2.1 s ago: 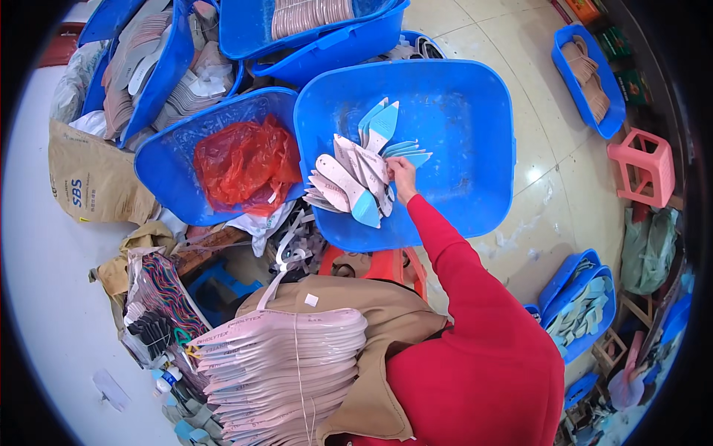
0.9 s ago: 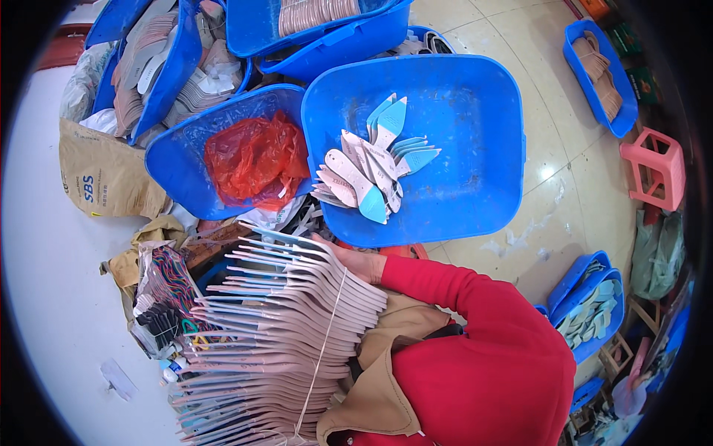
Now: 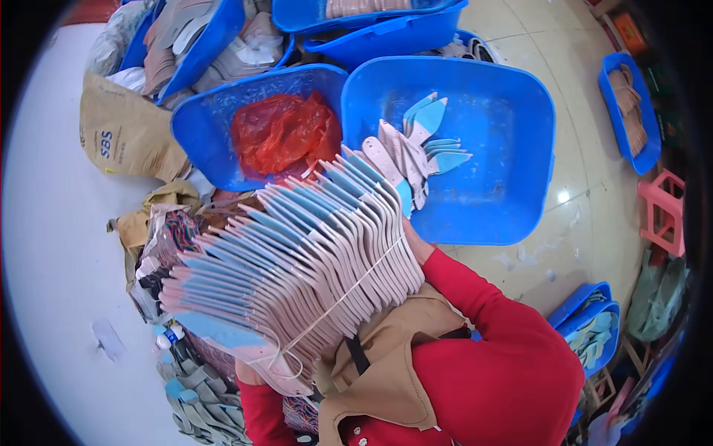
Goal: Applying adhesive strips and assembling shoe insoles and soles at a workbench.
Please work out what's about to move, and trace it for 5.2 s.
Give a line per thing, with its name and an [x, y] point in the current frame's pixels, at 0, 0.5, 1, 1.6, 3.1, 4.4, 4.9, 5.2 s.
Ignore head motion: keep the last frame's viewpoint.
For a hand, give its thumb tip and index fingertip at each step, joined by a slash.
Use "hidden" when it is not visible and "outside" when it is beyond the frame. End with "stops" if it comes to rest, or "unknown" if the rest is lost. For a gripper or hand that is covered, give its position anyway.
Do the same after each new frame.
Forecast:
large tied bundle of insoles: [295, 268] [442, 187] [481, 203] [489, 182] [487, 174] [489, 184] stops
blue plastic tub: [451, 148] [451, 148] [451, 148] [451, 148] [445, 147] [444, 146] [426, 151] [428, 147]
red plastic stool: [448, 261] [448, 261] [448, 261] [448, 261] [448, 261] [448, 261] [372, 252] [381, 251]
left hand: [268, 343]/[261, 330] [369, 164]/[387, 172] [425, 170]/[439, 181] [444, 187]/[440, 186] [372, 205]/[372, 199] [397, 209]/[399, 202] [367, 213]/[370, 207] [383, 216]/[388, 211]
right hand: [391, 204]/[367, 207] [495, 197]/[491, 183] [519, 215]/[503, 206] [538, 190]/[519, 186] [389, 155]/[393, 120] [514, 211]/[532, 203] [406, 263]/[410, 255] [407, 260]/[414, 257]

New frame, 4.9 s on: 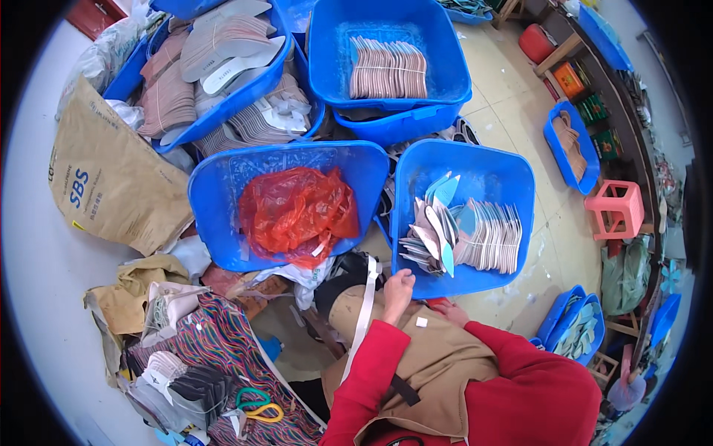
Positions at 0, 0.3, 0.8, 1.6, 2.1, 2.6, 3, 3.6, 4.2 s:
red plastic stool: [438, 306] [439, 303] [460, 300] [458, 320] stops
left hand: [413, 277]/[411, 272] [427, 277]/[426, 273] [466, 271]/[462, 264] [465, 269]/[454, 261] [465, 269]/[452, 261] [466, 271]/[449, 253] [459, 269]/[448, 253] [463, 261]/[453, 248] [462, 260]/[458, 253]
right hand: [434, 315]/[433, 309] [435, 313]/[437, 310] [433, 318]/[432, 316] [498, 290]/[501, 283] [521, 263]/[522, 262] [519, 252]/[511, 254] [513, 253]/[504, 253] [516, 255]/[507, 257] [511, 251]/[500, 263]

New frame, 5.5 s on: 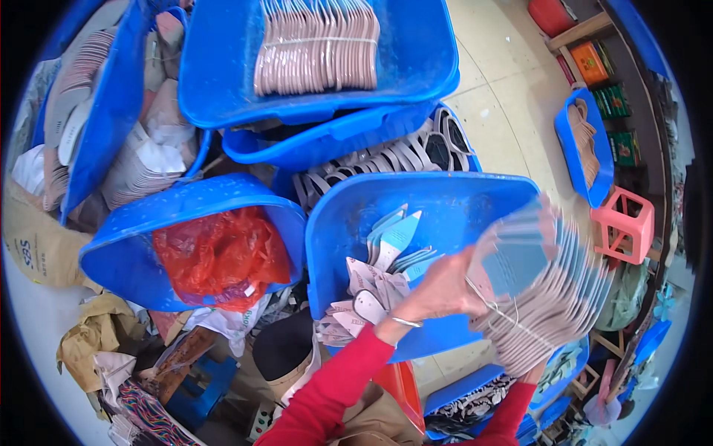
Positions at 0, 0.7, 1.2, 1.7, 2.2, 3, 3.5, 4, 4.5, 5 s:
large tied bundle of insoles: [537, 284] [331, 32] [333, 55] stops
small bundle of blue-tipped insoles: [362, 301] [362, 301] [362, 301] [371, 308] [375, 308] [440, 406] outside outside stops
thin white tie string: hidden hidden hidden hidden hidden [373, 372] outside outside outside outside
left hand: [483, 304]/[485, 264] [291, 61]/[267, 48] [289, 211]/[283, 180] [368, 376]/[362, 360] [365, 343]/[365, 331] [427, 439]/[439, 440] outside outside outside outside
right hand: [543, 299]/[532, 285] [420, 32]/[415, 34] [469, 227]/[468, 213] [400, 268]/[393, 262] [390, 260]/[381, 271] [488, 305]/[476, 343] [186, 444]/outside outside outside outside

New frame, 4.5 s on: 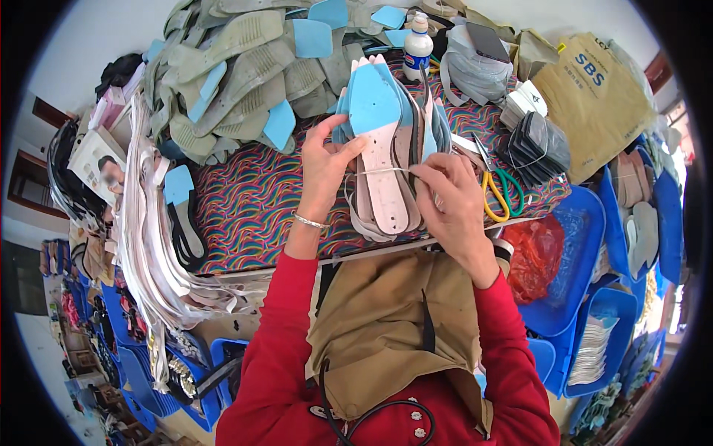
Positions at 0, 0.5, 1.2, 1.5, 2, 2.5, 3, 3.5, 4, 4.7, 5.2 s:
small bundle of blue-tipped insoles: [388, 145] [374, 150] [374, 150] [374, 150] [374, 150] [374, 150] [374, 150] [374, 150] [374, 150] [378, 149] [358, 170]
long white adhesive strip: hidden hidden hidden [492, 247] [544, 256] [475, 287] [365, 309] [388, 304] stops
thin white tie string: [384, 171] [377, 166] [377, 166] [377, 166] [377, 166] [377, 166] [377, 166] [377, 166] [377, 166] [390, 217] [397, 247]
left hand: [360, 145]/[345, 123] [382, 191]/[378, 162] [432, 228]/[451, 208] [445, 236]/[458, 212] [529, 275]/[539, 248] [346, 312]/[339, 289] [246, 311]/[243, 300] [276, 312]/[272, 301] [300, 263]/[300, 251] [390, 147]/[405, 127] [373, 151]/[385, 133]
right hand: [426, 184]/[416, 169] [520, 234]/[521, 223] [489, 238]/[489, 235] [504, 240]/[501, 234] [567, 272]/[565, 251] [629, 309]/[633, 285] [521, 325]/[516, 311] [532, 304]/[531, 289] [426, 220]/[415, 199] [359, 246]/[354, 245] [423, 257]/[416, 252]

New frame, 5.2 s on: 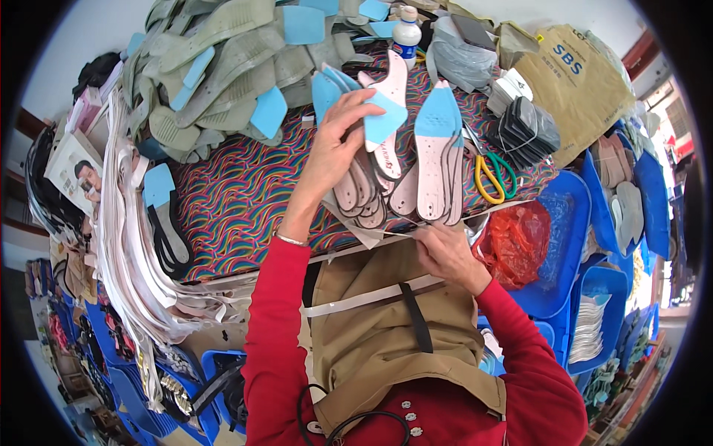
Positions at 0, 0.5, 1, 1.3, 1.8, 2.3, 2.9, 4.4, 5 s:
small bundle of blue-tipped insoles: [354, 156] [368, 153] [374, 153] [380, 152] [379, 150] [378, 141] [391, 146] stops
pink insole with blue tip: [387, 106] [393, 109] [372, 97] [377, 93] [383, 98] [392, 105] [390, 126] [469, 136] [431, 123]
pink insole with printed underside: [385, 156] [385, 156] [376, 142] [376, 138] [378, 135] [390, 137] [380, 115] [400, 128] [400, 128]
left hand: [372, 134]/[385, 115] [389, 148]/[371, 84] [377, 151]/[347, 86] [375, 150]/[352, 88] [378, 154]/[366, 95] [382, 144]/[373, 97] [372, 78]/[367, 58] [416, 180]/[424, 153] [471, 170]/[472, 132]
right hand: [424, 241]/[417, 236] [425, 138]/[410, 105] [401, 109]/[390, 95] [400, 100]/[393, 90] [410, 90]/[399, 91] [379, 75]/[382, 82] [394, 84]/[394, 57] [512, 132]/[511, 136] [462, 182]/[464, 161]

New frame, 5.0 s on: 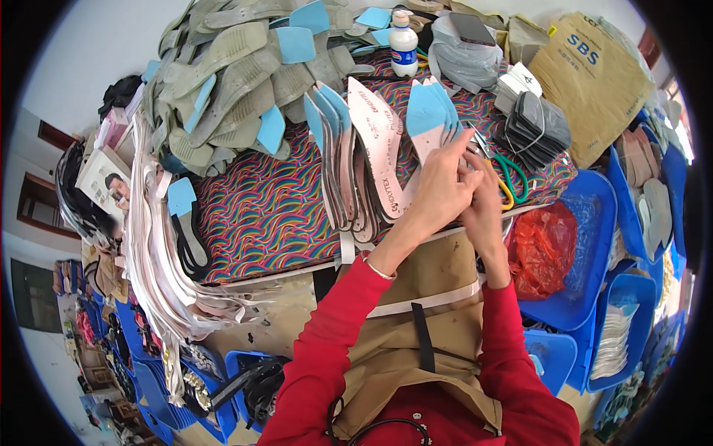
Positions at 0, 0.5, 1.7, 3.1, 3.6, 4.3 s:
small bundle of blue-tipped insoles: [343, 162] [335, 158] [357, 157] stops
long white adhesive strip: [423, 303] [423, 303] [423, 303] [358, 323] [346, 333] [301, 300]
pink insole with blue tip: hidden hidden [359, 133] [292, 209] stops
pink insole with printed underside: [379, 145] [372, 128] hidden hidden hidden hidden
left hand: [468, 176]/[467, 135] [355, 174]/[333, 144] [353, 184]/[347, 145] [293, 307]/[300, 298] [238, 325]/[241, 314] [316, 319]/[305, 295]
right hand: [465, 188]/[464, 166] [389, 191]/[383, 149] [387, 190]/[376, 151] [393, 329]/[391, 323] [512, 307]/[504, 306] [305, 301]/[301, 296]

